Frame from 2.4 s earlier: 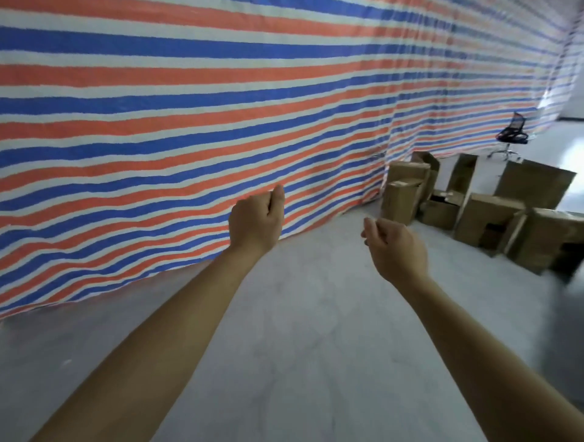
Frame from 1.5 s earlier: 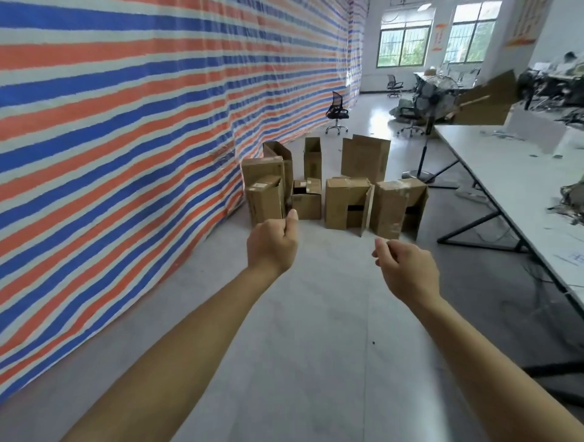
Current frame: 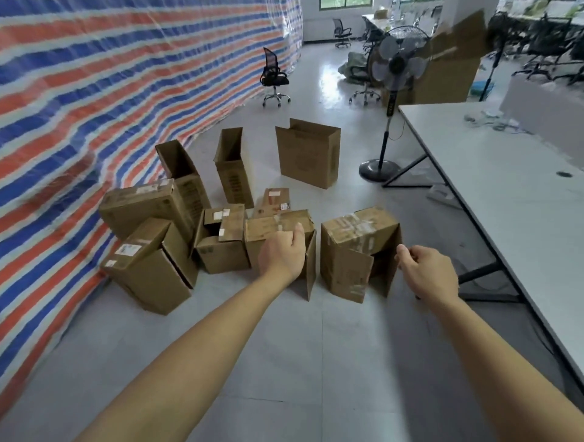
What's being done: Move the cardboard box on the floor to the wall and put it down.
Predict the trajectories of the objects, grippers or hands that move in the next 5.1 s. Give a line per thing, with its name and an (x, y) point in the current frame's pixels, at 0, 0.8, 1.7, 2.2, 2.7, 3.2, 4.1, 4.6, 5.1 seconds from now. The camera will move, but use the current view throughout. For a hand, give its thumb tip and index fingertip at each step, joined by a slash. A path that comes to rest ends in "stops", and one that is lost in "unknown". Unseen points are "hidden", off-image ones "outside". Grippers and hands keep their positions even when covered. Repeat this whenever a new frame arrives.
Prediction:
cardboard box with many white tape strips: (360, 250) (360, 250) (354, 245) (349, 269) (262, 282) (43, 425) hidden hidden hidden
left hand: (299, 220)/(301, 252) (339, 164)/(340, 179) (341, 233)/(334, 244) (328, 256)/(322, 265) (262, 271)/(257, 290) outside unknown
right hand: (401, 245)/(401, 270) (395, 175)/(398, 185) (378, 218)/(391, 224) (371, 240)/(386, 245) (299, 239)/(309, 239) (148, 310)/(144, 270) unknown

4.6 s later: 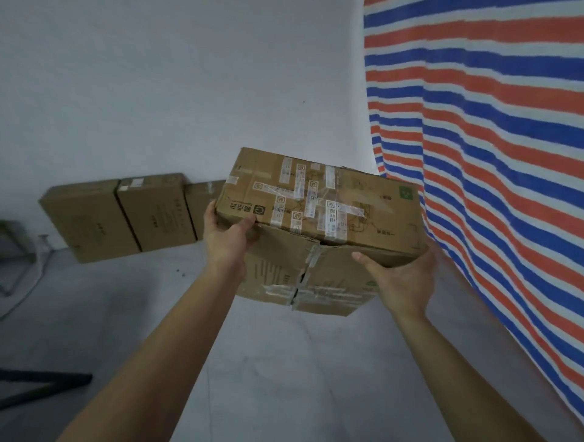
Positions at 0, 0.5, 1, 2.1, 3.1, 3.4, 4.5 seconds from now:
cardboard box with many white tape strips: (319, 226) (308, 164) (264, 142) (278, 172) (272, 194) (272, 189) (259, 180)
left hand: (253, 216)/(222, 201) (272, 164)/(256, 157) (240, 149)/(227, 148) (261, 179)/(259, 179) (260, 194)/(262, 196) (261, 186)/(262, 187) (241, 185)/(231, 182)
right hand: (356, 251)/(419, 231) (329, 174)/(363, 167) (280, 147)/(302, 140) (287, 176)/(299, 174) (275, 194)/(283, 201) (267, 195)/(273, 198) (273, 181)/(281, 183)

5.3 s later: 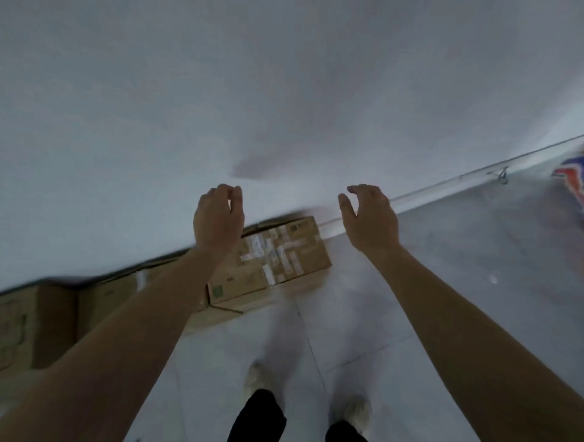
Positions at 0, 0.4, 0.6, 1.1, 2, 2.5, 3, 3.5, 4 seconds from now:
left hand: (234, 185)/(234, 197) outside unknown
right hand: (343, 194)/(350, 188) outside unknown

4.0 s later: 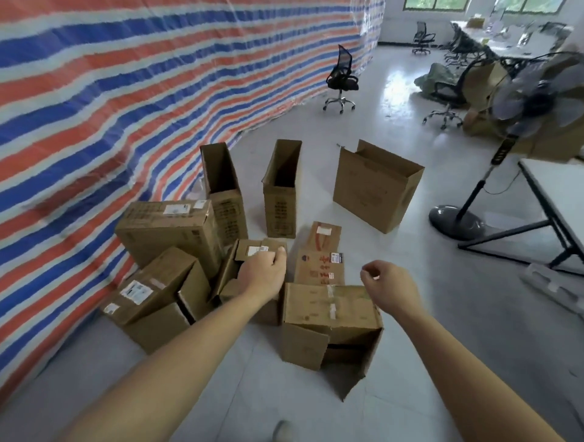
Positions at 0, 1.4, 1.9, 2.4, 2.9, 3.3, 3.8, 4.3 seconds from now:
cardboard box with a single tape band: (331, 326) (332, 352) (340, 406) (337, 414) (310, 407) outside hidden hidden
left hand: (281, 244)/(279, 276) (323, 374)/(322, 375) (305, 381)/(278, 376) (301, 390)/(272, 394) (264, 390)/(255, 414) outside unknown
right hand: (362, 269)/(363, 268) (367, 345)/(378, 344) (327, 337)/(332, 319) (337, 338)/(357, 347) (317, 339)/(318, 338) (211, 376)/(209, 360) unknown

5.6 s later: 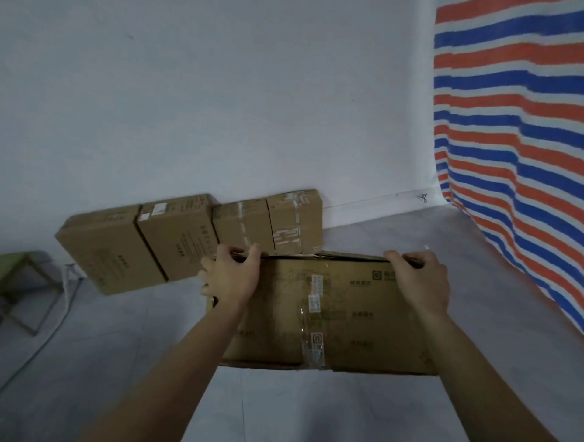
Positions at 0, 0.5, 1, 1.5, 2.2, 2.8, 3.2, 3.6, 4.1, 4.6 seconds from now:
cardboard box with a single tape band: (324, 312) (281, 200) (306, 178) (305, 198) (294, 216) (297, 212) (297, 187) (297, 187) hidden hidden
left hand: (255, 244)/(241, 251) (247, 183)/(237, 192) (283, 167)/(276, 176) (284, 190)/(279, 199) (273, 216)/(266, 219) (277, 213)/(269, 218) (288, 156)/(290, 160) (312, 76)/(313, 84) (382, 64)/(382, 77) (495, 134)/(487, 170)
right hand: (388, 248)/(401, 254) (316, 174)/(327, 179) (330, 166)/(337, 172) (318, 187)/(324, 192) (310, 210)/(322, 213) (312, 205)/(326, 208) (317, 157)/(316, 158) (341, 82)/(339, 86) (399, 77)/(405, 88) (495, 246)/(491, 257)

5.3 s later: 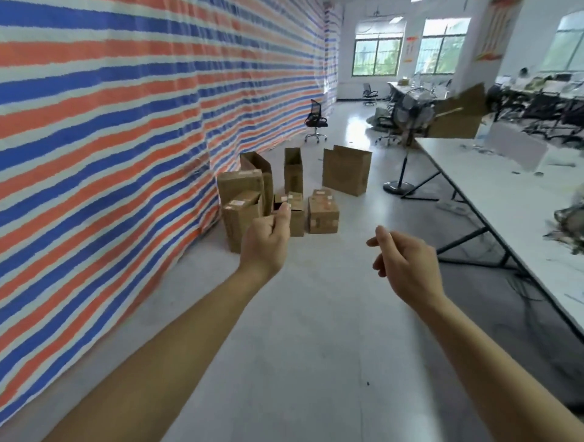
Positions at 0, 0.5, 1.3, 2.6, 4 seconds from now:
cardboard box with a white shipping label: (241, 219) (241, 219) (241, 219) (243, 209) (260, 229)
left hand: (286, 204)/(289, 240) (334, 151)/(336, 170) (290, 137)/(294, 140) (234, 177)/(233, 182) (244, 203)/(229, 207)
right hand: (381, 227)/(367, 246) (378, 155)/(370, 165) (316, 137)/(314, 144) (251, 170)/(253, 174) (238, 194)/(236, 193)

